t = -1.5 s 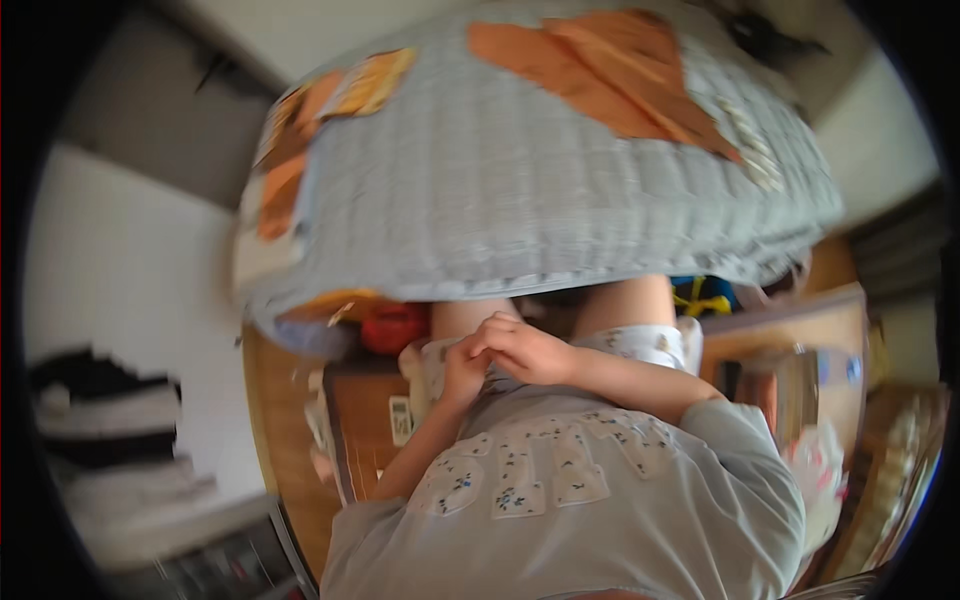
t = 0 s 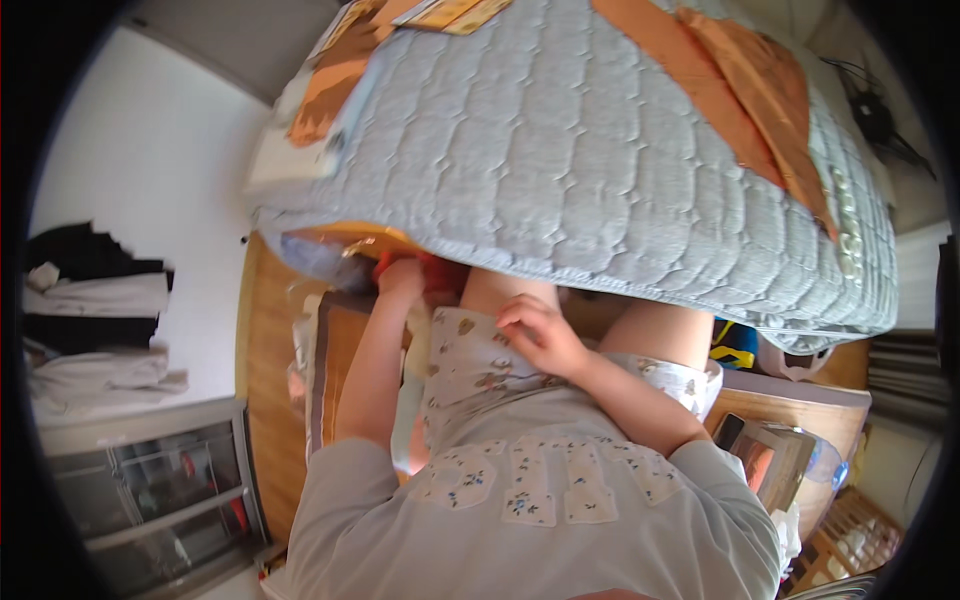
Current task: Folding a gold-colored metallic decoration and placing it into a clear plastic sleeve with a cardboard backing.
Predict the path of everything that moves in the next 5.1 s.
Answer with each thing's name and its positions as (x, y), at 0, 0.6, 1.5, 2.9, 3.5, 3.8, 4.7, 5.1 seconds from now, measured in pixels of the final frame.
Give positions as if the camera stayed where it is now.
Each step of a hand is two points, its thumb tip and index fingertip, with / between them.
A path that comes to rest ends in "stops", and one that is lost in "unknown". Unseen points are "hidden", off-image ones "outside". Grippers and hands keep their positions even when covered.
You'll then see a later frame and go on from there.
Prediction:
copper-gold foil letter A balloon: (705, 82) (705, 82) (715, 74) (771, 87) (565, 94) (571, 108) (621, 84) (599, 92)
copper-gold foil letter F balloon: (758, 90) (758, 90) (780, 99) hidden (807, 33) (804, 2) (821, 89) (745, 53)
left hand: (418, 265)/(418, 268) (417, 268)/(418, 268) (473, 303)/(468, 295) (700, 10)/(706, 24) (476, 64)/(469, 57) (503, 83)/(498, 45) (612, 114)/(601, 64) (602, 14)/(593, 10)

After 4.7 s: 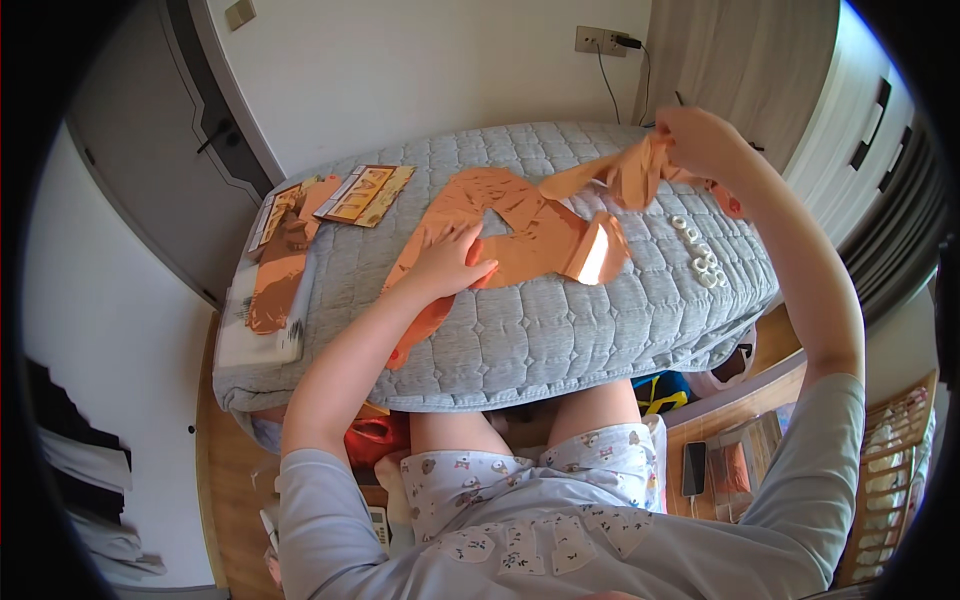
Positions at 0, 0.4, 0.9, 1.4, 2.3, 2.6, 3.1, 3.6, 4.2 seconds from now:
copper-gold foil letter A balloon: (495, 243) (481, 257) (453, 271) (440, 263) (422, 259) (420, 292) stops
copper-gold foil letter F balloon: (638, 168) (570, 182) (543, 239) (511, 228) (483, 228) (472, 283) stops
copper-gold foil letter L balloons: (285, 258) (285, 258) (285, 258) (285, 258) (285, 258) (285, 258) (287, 268) (305, 229) (378, 140)
left hand: (495, 265)/(477, 226) (471, 191)/(464, 184) (512, 260)/(497, 247) (449, 263)/(431, 219) (433, 239)/(410, 207) (432, 212)/(408, 192) (457, 211)/(444, 185) (435, 185)/(430, 174) (355, 160)/(401, 151)
right hand: (669, 155)/(661, 132) (560, 276)/(548, 260) (571, 375)/(546, 364) (526, 281)/(526, 244) (496, 294)/(500, 243) (395, 287)/(371, 252) (333, 233)/(316, 233) (323, 177)/(321, 181) (432, 112)/(410, 112)

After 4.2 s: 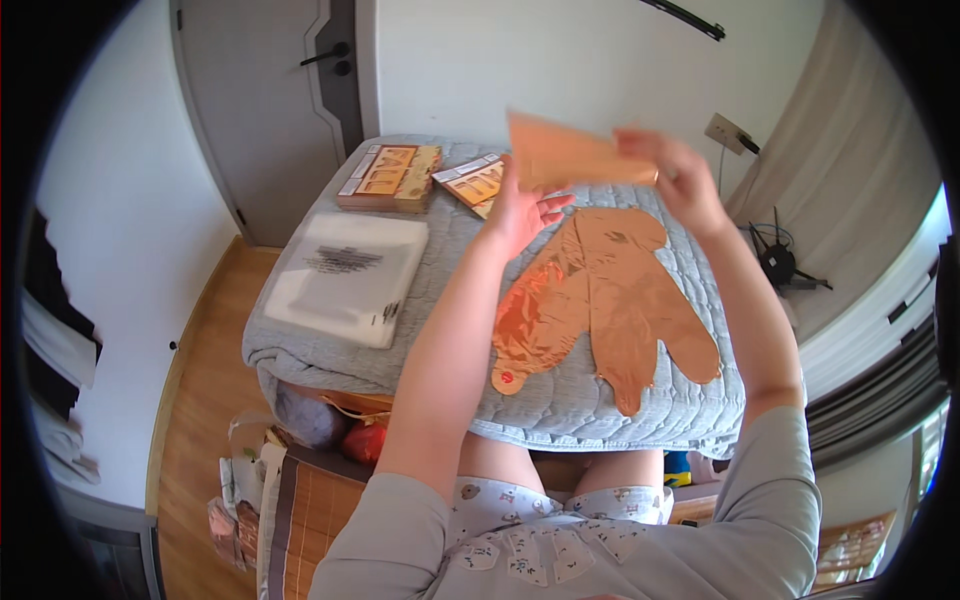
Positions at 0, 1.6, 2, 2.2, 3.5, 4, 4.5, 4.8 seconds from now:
copper-gold foil letter L balloons: (578, 154) (652, 281) (660, 293) (662, 295) (662, 299) (660, 300) stops
left hand: (518, 155)/(557, 167) (629, 253)/(624, 258) (636, 318)/(647, 282) (635, 314)/(650, 297) (630, 300)/(647, 298) (633, 304)/(650, 301) (632, 309)/(633, 302) (623, 311)/(628, 306)
right hand: (642, 158)/(624, 148) (668, 322)/(670, 312) (671, 312)/(670, 310) (667, 314)/(667, 310) (672, 314)/(668, 313) (655, 322)/(651, 319) stops

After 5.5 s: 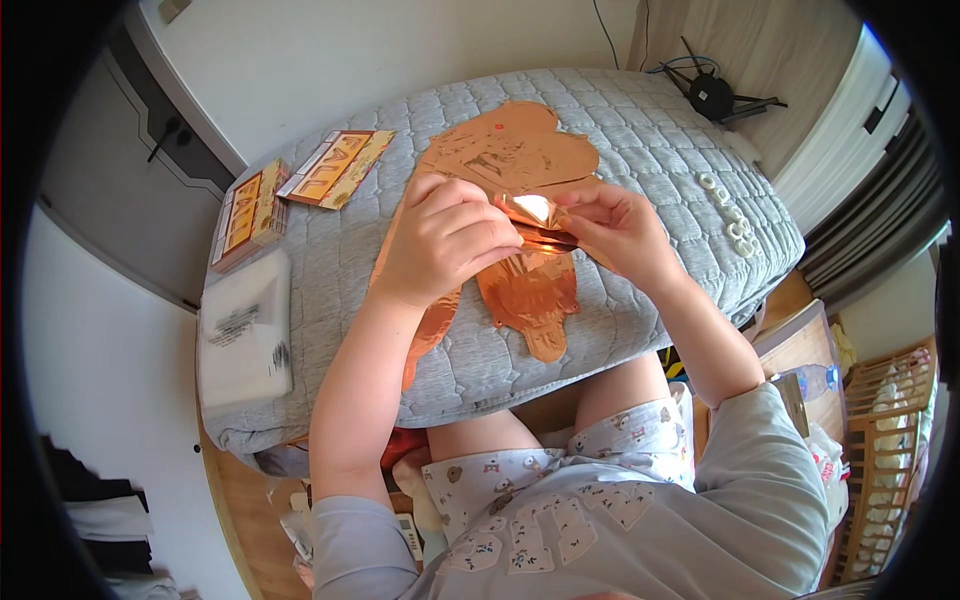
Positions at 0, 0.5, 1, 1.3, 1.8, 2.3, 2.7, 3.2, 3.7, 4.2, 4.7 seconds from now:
copper-gold foil letter L balloons: (530, 210) (531, 210) (529, 211) (531, 214) (512, 213) (520, 245) (515, 239) (514, 235) (506, 228) stops
left hand: (513, 250)/(508, 243) (516, 251)/(523, 243) (518, 253)/(509, 244) (521, 256)/(509, 244) (479, 209)/(472, 172) (486, 260)/(457, 193) (486, 239)/(461, 187) (486, 213)/(458, 175) (479, 210)/(453, 174) (471, 193)/(445, 159) (428, 212)/(427, 194)
right hand: (565, 216)/(556, 204) (564, 229)/(565, 213) (558, 249)/(551, 237) (552, 253)/(554, 243) (567, 264)/(559, 240) (579, 245)/(573, 235) (579, 223)/(566, 217) stops

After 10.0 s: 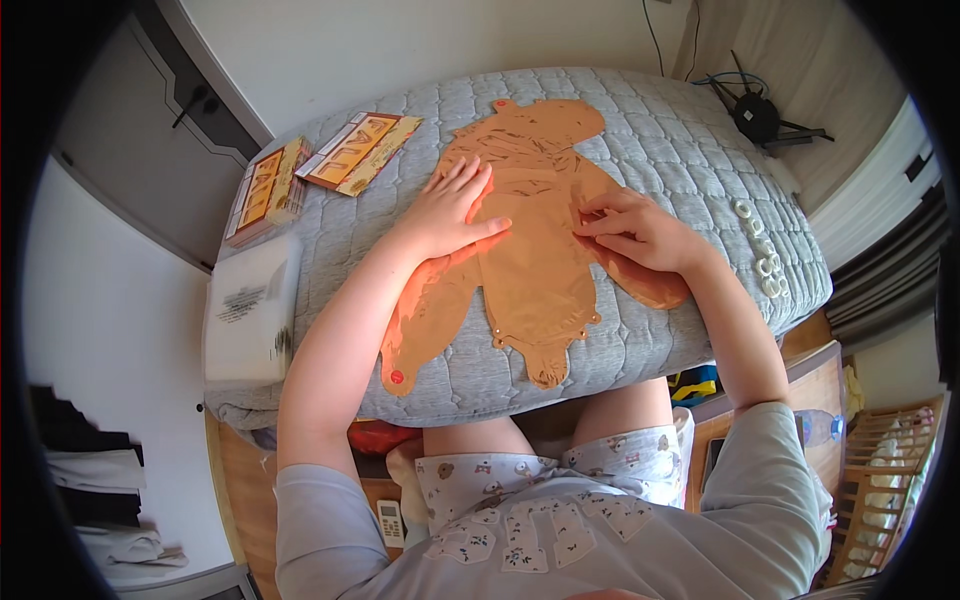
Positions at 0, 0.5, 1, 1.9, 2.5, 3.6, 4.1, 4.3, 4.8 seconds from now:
copper-gold foil letter L balloons: (534, 229) (538, 233) (540, 226) (538, 242) (539, 233) (536, 227) (532, 235) (536, 237) (515, 248)
right hand: (606, 240)/(586, 232) (614, 215)/(590, 196) (582, 103)/(594, 104) (531, 148)/(539, 74) (563, 134)/(577, 105) (562, 187)/(558, 156) (538, 201)/(528, 158) (528, 202)/(526, 157) (521, 219)/(518, 180)

